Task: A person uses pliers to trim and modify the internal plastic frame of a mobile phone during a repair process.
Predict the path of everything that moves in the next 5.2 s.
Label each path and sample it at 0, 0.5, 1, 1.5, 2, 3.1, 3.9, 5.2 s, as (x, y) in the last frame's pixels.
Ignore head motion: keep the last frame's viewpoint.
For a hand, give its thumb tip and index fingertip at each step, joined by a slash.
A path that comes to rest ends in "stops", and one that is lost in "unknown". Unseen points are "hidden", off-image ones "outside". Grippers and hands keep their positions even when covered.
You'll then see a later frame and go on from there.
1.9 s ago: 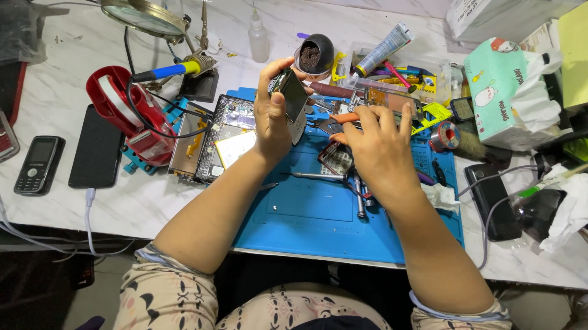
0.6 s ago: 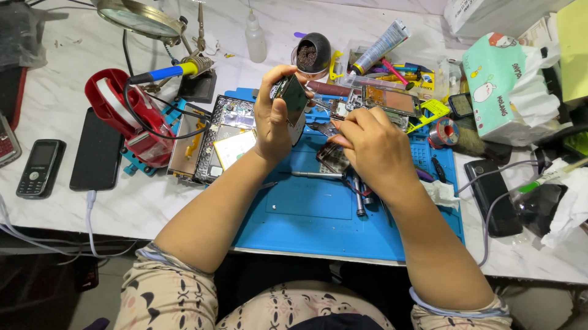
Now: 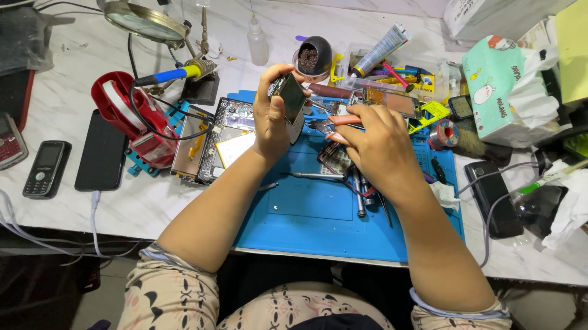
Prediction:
phone circuit board with screen and white keypad: (290, 105) (290, 104) (283, 101) (283, 99) (285, 99) (324, 137) (327, 143) (331, 145)
orange-handled cutting pliers: (340, 128) (339, 128) (337, 126) (339, 123) (348, 111) (418, 108) (388, 122) (390, 153)
left hand: (275, 100)/(291, 68) (274, 97)/(290, 66) (264, 90)/(277, 61) (262, 82)/(276, 62) (255, 76)/(276, 59) (331, 107)/(342, 102) (327, 107)/(352, 110) (321, 106)/(347, 111)
right hand: (343, 137)/(343, 132) (338, 136)/(340, 128) (339, 134)/(336, 125) (333, 130)/(333, 118) (366, 109)/(355, 117) (453, 77)/(445, 65) (389, 101)/(363, 90) (406, 147)/(375, 129)

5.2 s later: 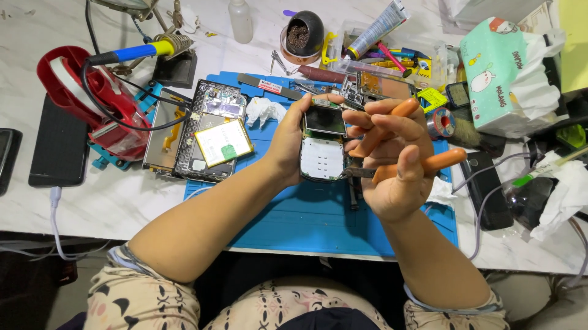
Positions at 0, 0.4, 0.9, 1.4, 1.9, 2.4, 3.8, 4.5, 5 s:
orange-handled cutting pliers: (393, 153) (393, 152) (387, 158) (391, 148) (385, 151) (384, 163) (390, 141) (386, 149) (382, 165)
left hand: (312, 93)/(341, 100) (309, 93)/(339, 98) (306, 95)/(332, 97) (301, 97)/(326, 93) (302, 96)/(328, 93) (310, 104)/(336, 105) (297, 89)/(328, 88) (296, 93)/(326, 89) (298, 98)/(324, 98)
right hand: (413, 148)/(375, 124) (410, 147)/(376, 123) (396, 161)/(424, 125) (393, 148)/(409, 102) (398, 149)/(400, 116) (397, 160)/(387, 143) (412, 141)/(393, 111) (403, 151)/(390, 132) (390, 176)/(372, 161)

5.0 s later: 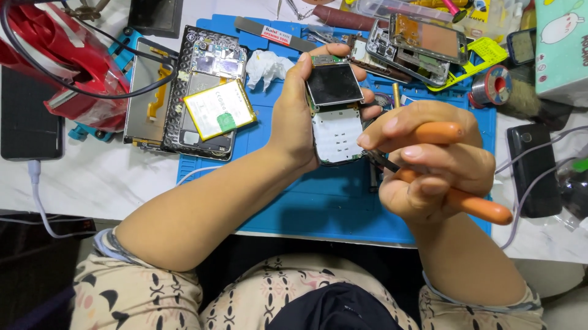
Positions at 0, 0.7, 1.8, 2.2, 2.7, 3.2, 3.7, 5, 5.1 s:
phone circuit board with screen and white keypad: (335, 108) (342, 120) (326, 97) (325, 95) (321, 91) (320, 90) (320, 91) (323, 100) (326, 101)
orange-handled cutting pliers: (425, 163) (454, 168) (445, 118) (448, 120) (445, 124) (445, 125) (447, 128) (443, 139) (446, 142)
left hand: (308, 54)/(344, 53) (323, 65)/(359, 68) (285, 53)/(319, 25) (279, 57)/(315, 26) (275, 56)/(308, 25) (274, 57)/(306, 23) (275, 62)/(304, 25) (282, 77)/(314, 35) (285, 77)/(317, 40)
right hand: (440, 184)/(408, 152) (496, 189)/(463, 173) (434, 127)/(442, 57) (436, 119)/(465, 58) (424, 121)/(546, 55) (424, 128)/(564, 61) (439, 124)/(559, 67) (492, 150)/(530, 101) (501, 152)/(531, 100)

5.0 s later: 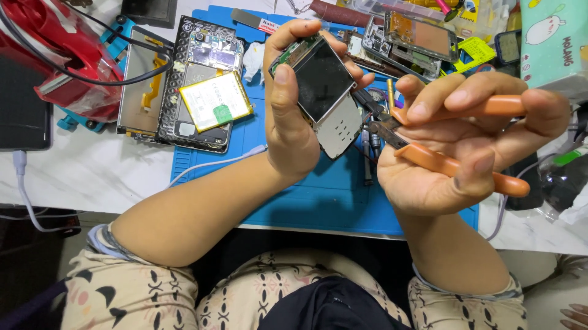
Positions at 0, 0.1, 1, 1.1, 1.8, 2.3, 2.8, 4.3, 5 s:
phone circuit board with screen and white keypad: (324, 95) (327, 97) (325, 93) (325, 92) (327, 89) (327, 89) (330, 92) (330, 104) (302, 60)
orange-handled cutting pliers: (441, 135) (444, 138) (443, 127) (442, 127) (442, 124) (444, 122) (455, 120) (469, 141) (435, 88)
left hand: (285, 71)/(316, 31) (287, 72)/(318, 36) (282, 63)/(314, 28) (284, 62)/(315, 27) (286, 62)/(316, 26) (285, 60)/(315, 24) (286, 57)/(315, 25) (301, 53)/(332, 43) (256, 18)/outside
right hand: (487, 146)/(524, 98) (496, 147)/(525, 98) (503, 143)/(483, 91) (493, 143)/(477, 91) (488, 136)/(470, 90) (486, 132)/(475, 83) (496, 124)/(477, 79) (496, 144)/(440, 130) (477, 101)/(451, 4)

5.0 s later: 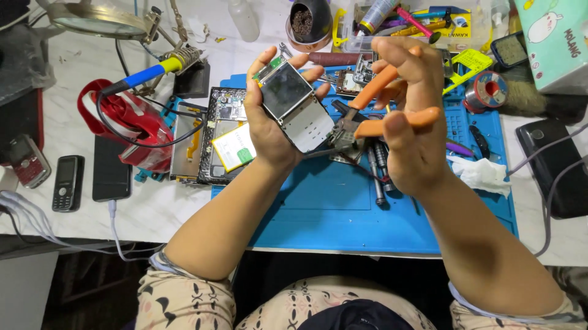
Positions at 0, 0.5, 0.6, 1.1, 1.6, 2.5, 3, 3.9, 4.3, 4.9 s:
phone circuit board with screen and white keypad: (293, 104) (286, 93) (286, 96) (292, 99) (296, 101) (330, 101) (335, 98) (346, 99) (343, 106) (317, 95)
orange-handled cutting pliers: (377, 110) (341, 117) (336, 121) (344, 104) (371, 84) (413, 40) (402, 62) (368, 112) (374, 111) (378, 82)
left hand: (251, 83)/(273, 54) (244, 67)/(276, 41) (243, 69)/(278, 42) (256, 62)/(289, 47) (257, 61)/(300, 54) (322, 79)/(319, 38) (311, 54)/(341, 46) (342, 82)/(350, 47) (327, 78)/(339, 47) (286, 61)/(343, 64)
right hand: (399, 115)/(379, 47) (347, 137)/(341, 64) (340, 138)/(331, 73) (343, 95)/(351, 69) (391, 62)/(393, 46) (393, 73)/(393, 33) (364, 82)/(377, 72) (354, 102)/(364, 105) (356, 111)/(376, 95) (374, 89)/(374, 78)

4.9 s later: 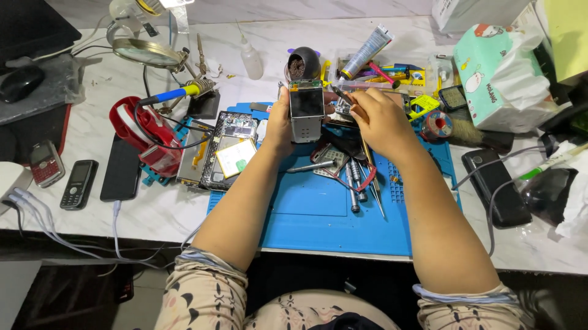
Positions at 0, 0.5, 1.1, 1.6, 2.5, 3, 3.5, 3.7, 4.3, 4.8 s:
phone circuit board with screen and white keypad: (307, 110) (304, 116) (297, 114) (299, 119) (286, 111) (284, 114) (293, 123) (286, 120) (284, 118) (276, 118)
orange-handled cutting pliers: (354, 105) (355, 115) (349, 124) (346, 131) (331, 136) (335, 130) (340, 131) (338, 131) (332, 133) (319, 138)
left hand: (285, 83)/(327, 89) (288, 83)/(327, 101) (283, 84)/(324, 100) (287, 86)/(323, 109) (271, 76)/(307, 105) (277, 79)/(301, 105) (295, 94)/(311, 122) (281, 84)/(303, 110) (279, 85)/(301, 108) (275, 87)/(296, 116)
right hand: (351, 110)/(351, 103) (358, 120)/(353, 113) (347, 124)/(351, 131) (351, 132)/(345, 130) (339, 128)/(331, 135) (331, 143)/(336, 139) (343, 142)/(330, 134) (343, 144)/(339, 143) (339, 147)/(336, 147) (323, 147)/(321, 147)

